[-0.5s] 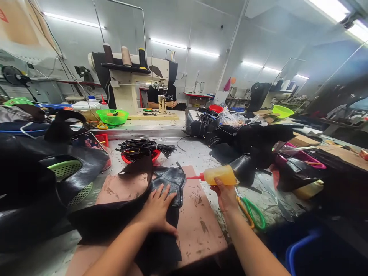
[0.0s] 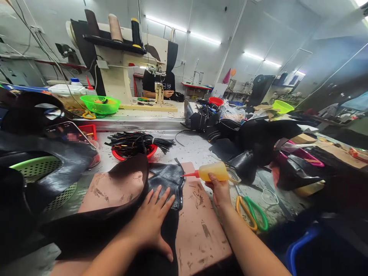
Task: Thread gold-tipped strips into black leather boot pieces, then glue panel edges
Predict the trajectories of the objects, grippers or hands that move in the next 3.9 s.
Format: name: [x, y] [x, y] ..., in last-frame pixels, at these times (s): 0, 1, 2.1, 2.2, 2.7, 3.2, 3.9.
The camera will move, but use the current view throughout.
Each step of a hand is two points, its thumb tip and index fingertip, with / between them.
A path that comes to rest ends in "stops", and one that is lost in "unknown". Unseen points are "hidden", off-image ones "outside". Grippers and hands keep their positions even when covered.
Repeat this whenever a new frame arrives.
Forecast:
yellow glue bottle with red nozzle: [212, 172] [210, 176] [208, 177] [209, 179] [214, 192] [216, 205] [222, 232]
black leather boot piece: [141, 207] [139, 212] hidden hidden [139, 216] stops
right hand: [209, 173]/[212, 170] [207, 175]/[208, 174] [204, 179]/[209, 174] [204, 181]/[211, 176] [210, 194]/[212, 191] [212, 206]/[214, 203] [218, 235]/[220, 218]

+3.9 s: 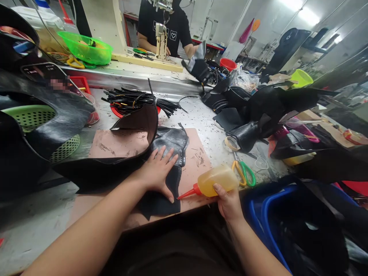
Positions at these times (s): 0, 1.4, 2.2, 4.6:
yellow glue bottle with red nozzle: [216, 182] [217, 168] [220, 192] [218, 151]
black leather boot piece: [143, 169] hidden [142, 167] outside
right hand: [213, 183]/[215, 173] [213, 171]/[219, 161] [219, 196]/[220, 183] outside

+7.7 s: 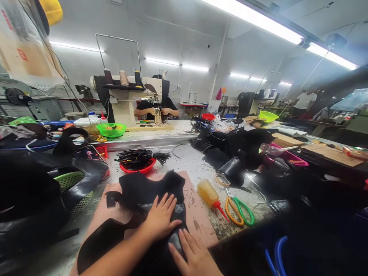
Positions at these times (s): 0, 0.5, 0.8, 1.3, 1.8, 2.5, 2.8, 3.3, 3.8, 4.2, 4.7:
yellow glue bottle with red nozzle: [208, 193] [208, 193] [208, 193] [216, 167] [199, 168] [199, 167] [199, 169] [198, 173] [199, 180] [199, 181] [200, 191]
black leather boot piece: [144, 211] [141, 205] [143, 203] [141, 203] [142, 202] [142, 202] [142, 202] [142, 204] stops
left hand: [177, 215]/[177, 198] [175, 199]/[175, 187] [177, 207]/[177, 189] [173, 199]/[175, 188] stops
right hand: [174, 267]/[166, 241] [157, 259]/[155, 239] [200, 191]/[204, 182] [214, 165]/[212, 167] [197, 167]/[199, 168] [197, 167]/[200, 169] [197, 169]/[200, 170] [196, 173]/[199, 174] [198, 180]/[200, 181] [197, 182]/[200, 182] [198, 193]/[201, 190]

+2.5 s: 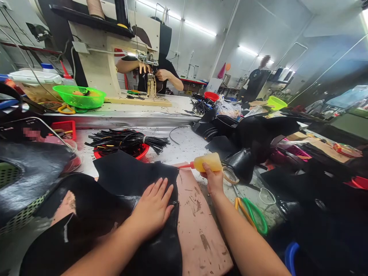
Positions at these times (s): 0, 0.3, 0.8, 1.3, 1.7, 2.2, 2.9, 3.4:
yellow glue bottle with red nozzle: [206, 163] [207, 165] [207, 170] [210, 181] [210, 183] [212, 198] [224, 221] [225, 226]
right hand: [204, 163]/[205, 163] [204, 164]/[205, 165] [203, 171]/[204, 170] [207, 181]/[207, 180] [207, 186]/[208, 183] [208, 202]/[209, 195] [220, 226]/[221, 208] [222, 231]/[221, 211]

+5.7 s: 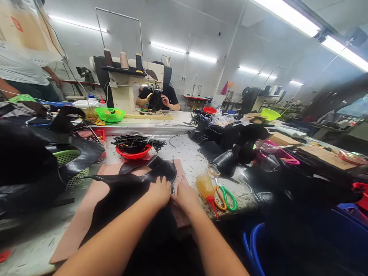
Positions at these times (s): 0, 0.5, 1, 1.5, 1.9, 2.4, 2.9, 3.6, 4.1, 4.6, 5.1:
yellow glue bottle with red nozzle: [206, 187] [207, 184] [203, 163] [197, 162] [197, 163] [194, 164] [193, 165] [195, 176] [196, 181] [195, 189] [198, 199]
black leather boot piece: [141, 195] [149, 190] [146, 191] [148, 190] [149, 189] stops
left hand: [167, 194]/[170, 183] [167, 185]/[168, 177] [162, 210]/[168, 181] unknown
right hand: [173, 193]/[178, 187] [203, 174]/[208, 180] [200, 163]/[204, 164] [195, 163]/[199, 161] [195, 164]/[198, 164] [192, 165]/[196, 165] [190, 167]/[195, 165] [193, 178]/[197, 176] [194, 182]/[198, 179] [192, 191]/[194, 188] [195, 200]/[199, 193]

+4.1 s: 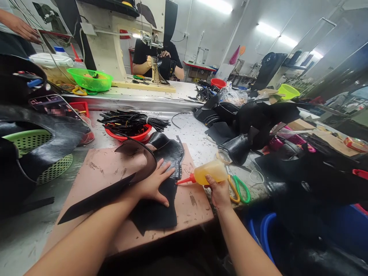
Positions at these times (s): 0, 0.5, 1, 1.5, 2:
yellow glue bottle with red nozzle: [209, 173] [209, 183] [213, 195] [231, 194] hidden
left hand: [169, 206]/[173, 170] [168, 209]/[173, 169] [168, 208]/[174, 169] [167, 209]/[174, 170] [168, 218]/[174, 173]
right hand: [206, 175]/[209, 168] [205, 186]/[205, 180] [210, 198]/[210, 185] [234, 191]/[227, 184] [186, 164]/[174, 159]

